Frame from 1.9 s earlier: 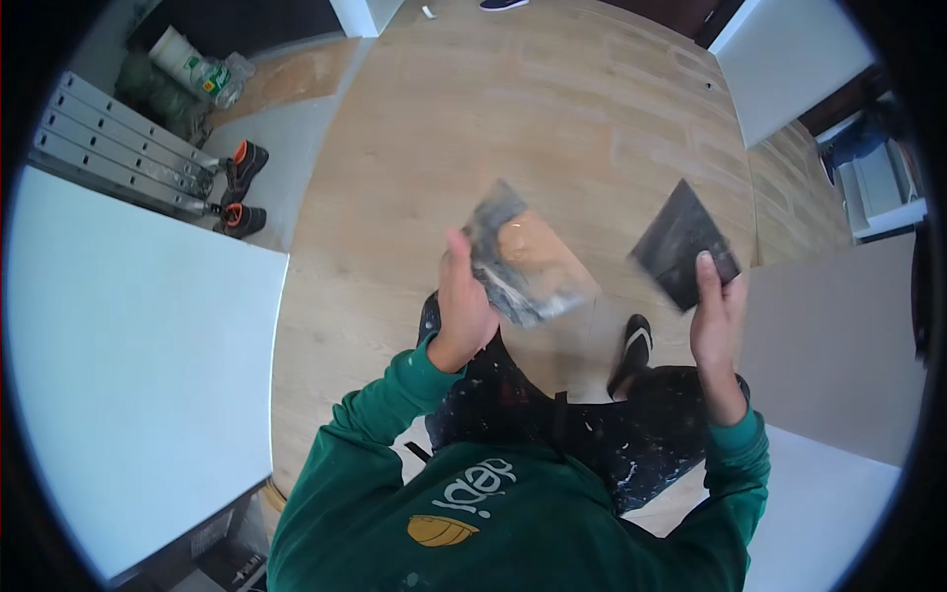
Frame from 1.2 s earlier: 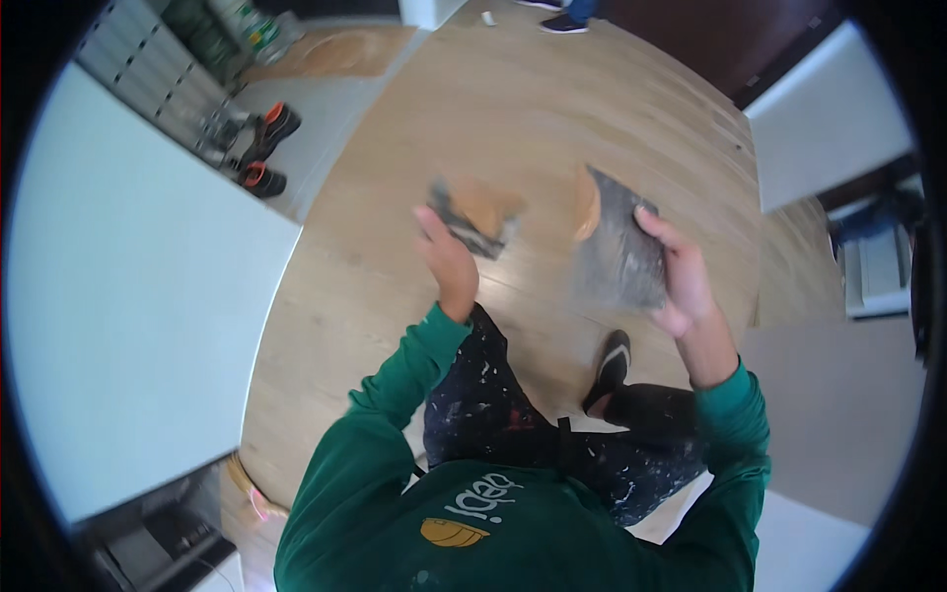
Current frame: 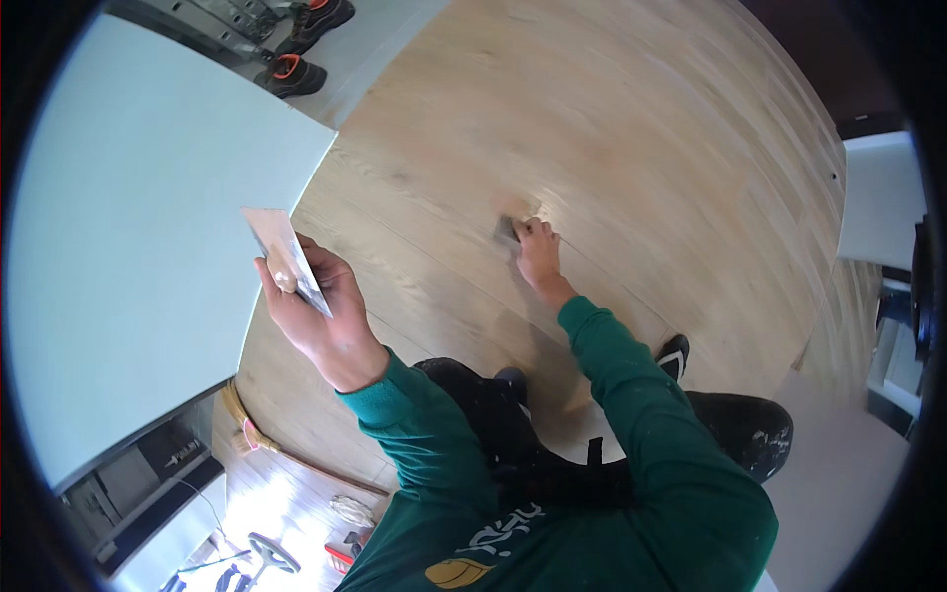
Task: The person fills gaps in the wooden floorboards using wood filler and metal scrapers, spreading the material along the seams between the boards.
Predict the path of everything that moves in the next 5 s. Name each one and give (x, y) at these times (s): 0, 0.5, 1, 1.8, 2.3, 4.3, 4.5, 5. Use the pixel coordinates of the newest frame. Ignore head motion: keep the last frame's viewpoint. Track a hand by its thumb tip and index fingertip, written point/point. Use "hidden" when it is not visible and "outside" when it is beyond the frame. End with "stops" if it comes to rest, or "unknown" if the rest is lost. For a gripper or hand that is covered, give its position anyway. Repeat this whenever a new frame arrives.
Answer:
wide metal scraper with a mound of filler: (287, 260) (328, 209) (359, 184) (318, 213) (247, 328) (586, 147) (573, 133) (558, 126)
rectangular metal scraper: (521, 231) (570, 255) (594, 290) (587, 251) (473, 177) (711, 279) (628, 288) (647, 302)
left hand: (256, 258)/(270, 237) (300, 201)/(319, 183) (340, 172)/(357, 152) (311, 204)/(307, 171) (219, 330)/(224, 304) (550, 128)/(574, 123) (536, 119)/(556, 110) unknown
right hand: (524, 247)/(516, 223) (576, 274)/(574, 246) (602, 308)/(598, 281) (575, 265)/(588, 260) (466, 192)/(477, 189) (711, 290)/(709, 276) (636, 304)/(640, 282) (640, 319)/(648, 297)

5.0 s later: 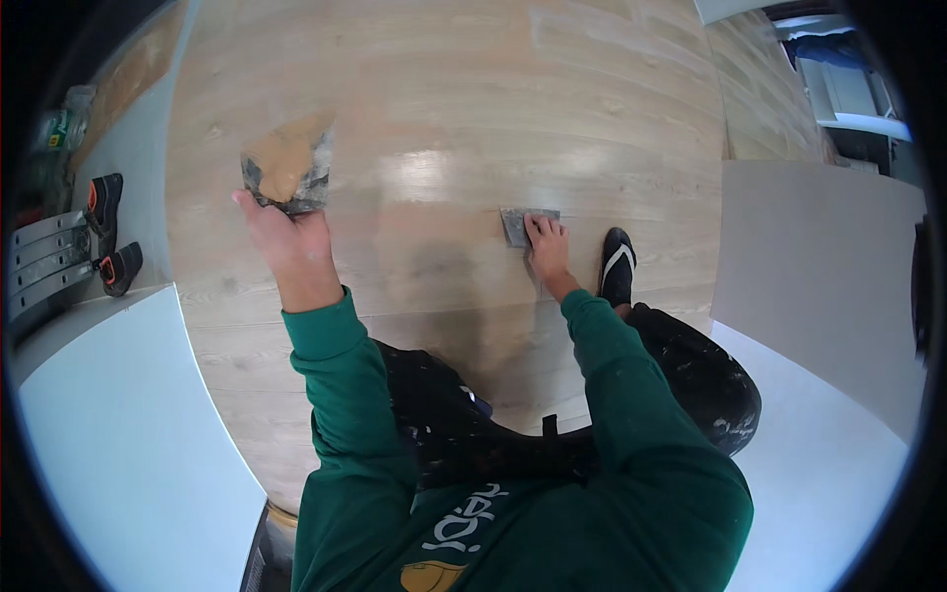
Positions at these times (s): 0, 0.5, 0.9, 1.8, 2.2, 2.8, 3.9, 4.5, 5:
wide metal scraper with a mound of filler: (262, 188) (235, 206) (168, 430) (265, 521) (282, 490) (264, 570) (211, 422) (244, 378) (381, 289)
rectangular metal scraper: (528, 226) (528, 219) (395, 241) (240, 245) (367, 584) (275, 254) (505, 235) (584, 290) (601, 278)
right hand: (532, 247)/(525, 221) (526, 242)/(533, 226) (388, 268)/(404, 248) (259, 253)/(260, 248) (386, 570)/outside (289, 231)/(267, 245) (521, 239)/(497, 241) (601, 297)/(578, 289) (617, 295)/(600, 276)

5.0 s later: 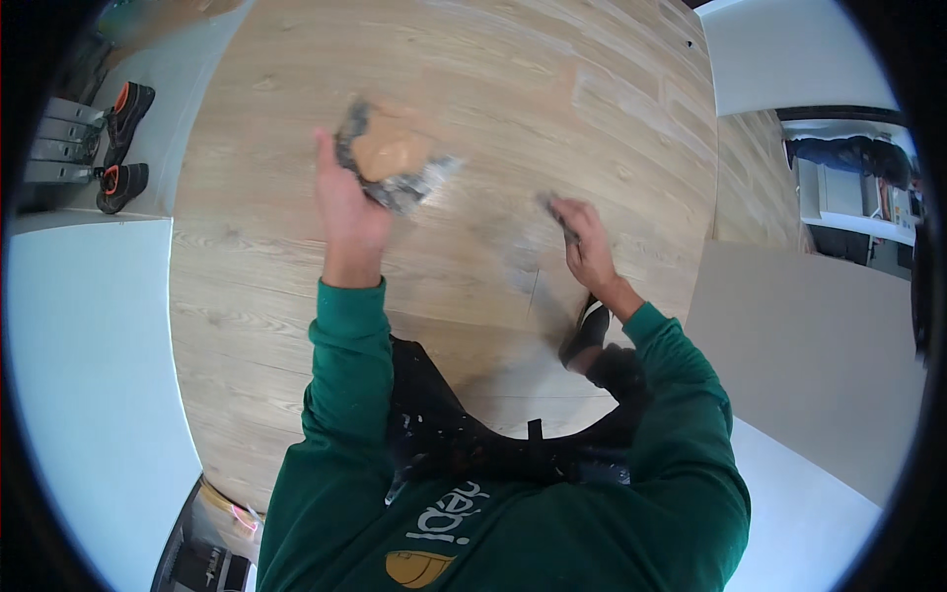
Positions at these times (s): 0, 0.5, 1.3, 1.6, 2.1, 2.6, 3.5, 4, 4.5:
wide metal scraper with a mound of filler: (392, 154) (438, 167) (159, 343) (152, 340) (358, 147) (464, 199) (512, 480) (568, 522) (634, 498)
rectangular metal scraper: (558, 215) (547, 229) (333, 235) (265, 217) (432, 104) (595, 160) (630, 273) (621, 439) (619, 444)
left hand: (324, 133)/(369, 113) (354, 120)/(403, 114) (129, 399)/(126, 352) (124, 404)/(121, 354) (278, 127)/(332, 108) (376, 169)/(433, 141) (504, 533)/(486, 500) (555, 572)/(532, 539) (634, 518)/(617, 493)
right hand: (571, 236)/(556, 208) (566, 250)/(553, 223) (321, 259)/(337, 245) (260, 225)/(264, 222) (465, 145)/(438, 103) (617, 183)/(598, 152) (653, 255)/(629, 249) (644, 423)/(621, 416) (640, 439)/(611, 436)

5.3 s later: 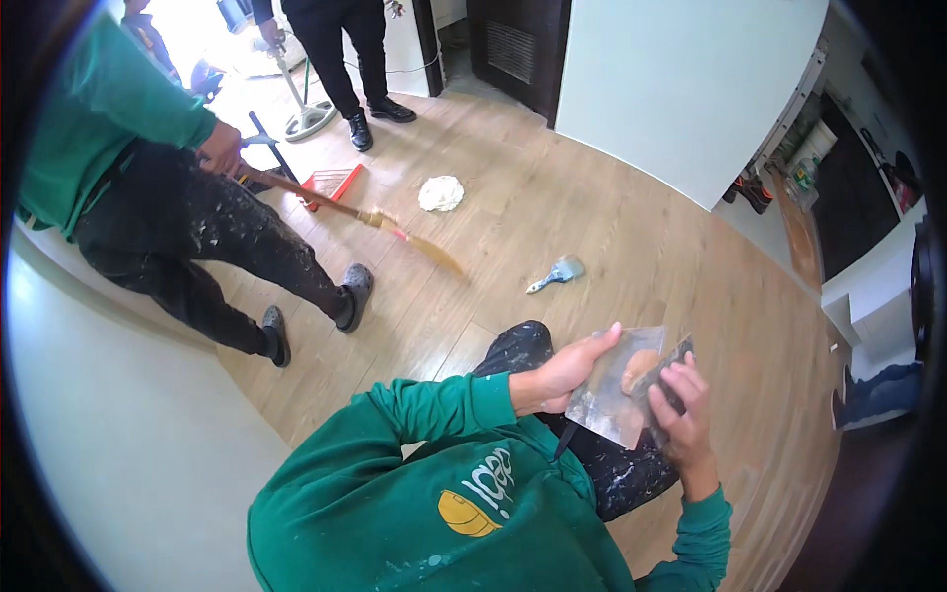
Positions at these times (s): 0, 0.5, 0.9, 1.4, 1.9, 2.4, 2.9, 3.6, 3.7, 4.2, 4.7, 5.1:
wide metal scraper with a mound of filler: (617, 385) (601, 295) (640, 292) (611, 377) (592, 342) (618, 357) (661, 404) (650, 399) (649, 399) (656, 405) (657, 401) (674, 395)
rectangular metal scraper: (664, 385) (703, 374) (670, 381) (713, 514) (662, 502) (686, 496) (716, 440) (702, 392) (710, 402) (704, 431) (683, 461) (711, 452)
left hand: (619, 325)/(643, 351) (562, 296)/(593, 273) (608, 315)/(625, 295) (616, 348)/(629, 363) (601, 319)/(616, 327) (623, 323)/(634, 337) (668, 366)/(674, 386) (657, 366)/(660, 386) (657, 365)/(659, 385) (663, 367)/(666, 390) (664, 366)/(666, 386) (679, 356)/(686, 377)
right hand: (655, 405)/(652, 392) (739, 365)/(715, 351) (714, 361)/(691, 346) (706, 522)/(713, 511) (655, 509)/(662, 500) (681, 502)/(685, 497) (714, 440)/(716, 436) (699, 403)/(706, 399) (703, 412)/(711, 409) (696, 437)/(706, 433) (676, 470)/(691, 465) (698, 463)/(709, 455)

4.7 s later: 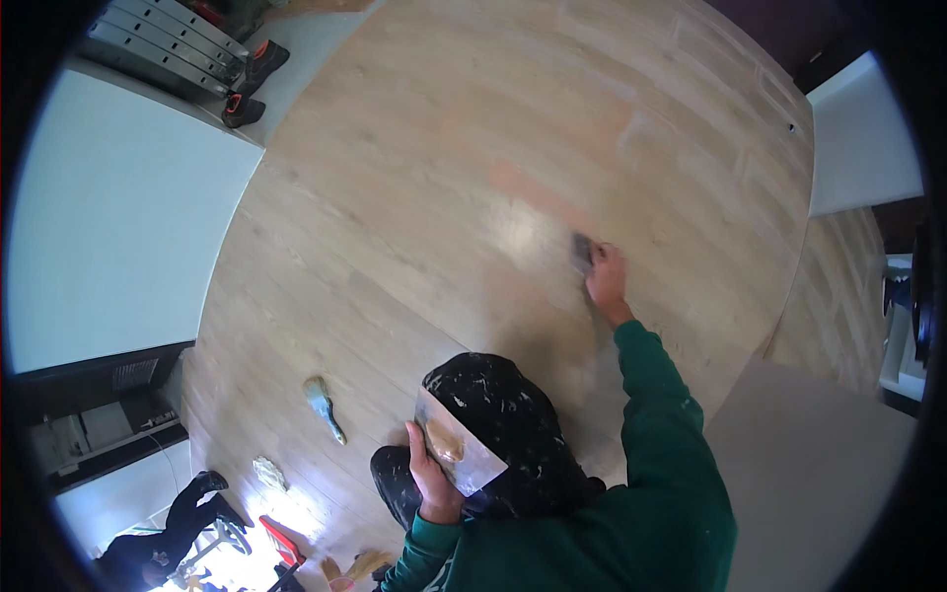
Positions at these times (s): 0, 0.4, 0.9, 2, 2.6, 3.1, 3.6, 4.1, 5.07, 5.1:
wide metal scraper with a mound of filler: (456, 443) (449, 431) (358, 556) (462, 454) (454, 452) (455, 463) (455, 460) (456, 460) (460, 446) (459, 444)
rectangular metal scraper: (586, 253) (583, 273) (361, 512) (655, 280) (628, 291) (662, 291) (688, 304) (592, 217) (477, 170) (485, 183)
left hand: (406, 426)/(441, 409) (390, 422)/(427, 395) (295, 550)/(321, 527) (414, 444)/(443, 419) (412, 431)/(444, 410) (410, 437)/(442, 417) (410, 434)/(443, 415) (411, 433)/(445, 418) (410, 431)/(443, 410) (409, 429)/(442, 408)
right hand: (596, 267)/(595, 241) (591, 301)/(585, 279) (391, 516)/(353, 512) (652, 287)/(646, 280) (643, 304)/(637, 282) (669, 311)/(668, 286) (681, 318)/(688, 312) (578, 229)/(585, 236) (474, 178)/(472, 171) (482, 191)/(481, 182)

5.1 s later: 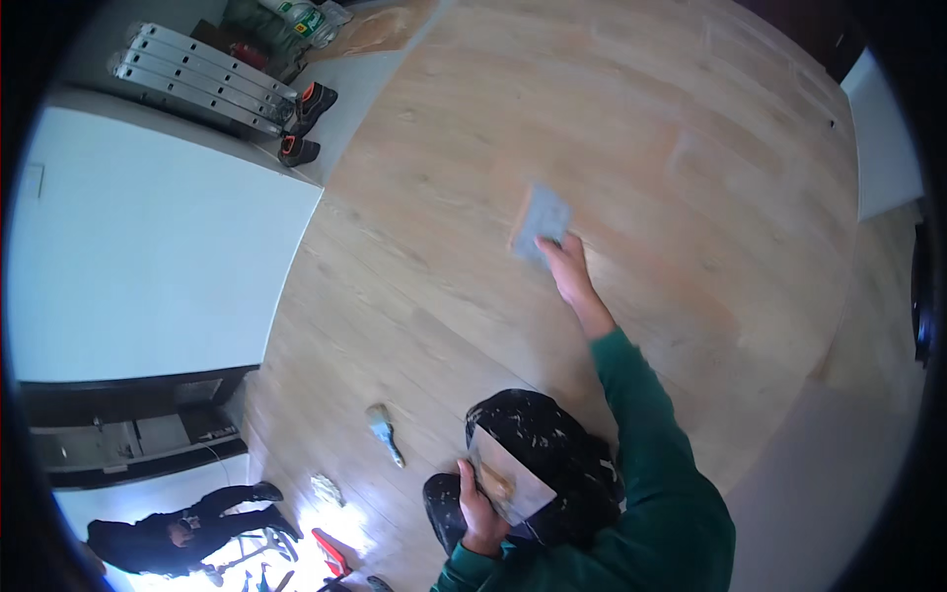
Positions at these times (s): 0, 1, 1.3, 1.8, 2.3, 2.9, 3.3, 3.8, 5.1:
wide metal scraper with a mound of filler: (506, 478) (329, 541) (303, 566) (368, 588) outside outside (356, 537) (492, 483) (487, 496)
rectangular metal scraper: (540, 225) (367, 467) (351, 542) (335, 583) (342, 582) outside (402, 575) (739, 365) (692, 281)
left hand: (461, 462)/(494, 444) (304, 556)/(307, 527) (297, 586)/(287, 553) (338, 589)/(344, 569) outside/(330, 578) outside (354, 549)/(343, 527) (463, 467)/(492, 448) (449, 468)/(474, 458)
right hand: (537, 234)/(537, 224) (381, 481)/(370, 456) (344, 542)/(339, 525) outside/(319, 569) (366, 577)/outside outside (389, 556)/(376, 544) (740, 365)/(736, 362) (676, 286)/(679, 290)

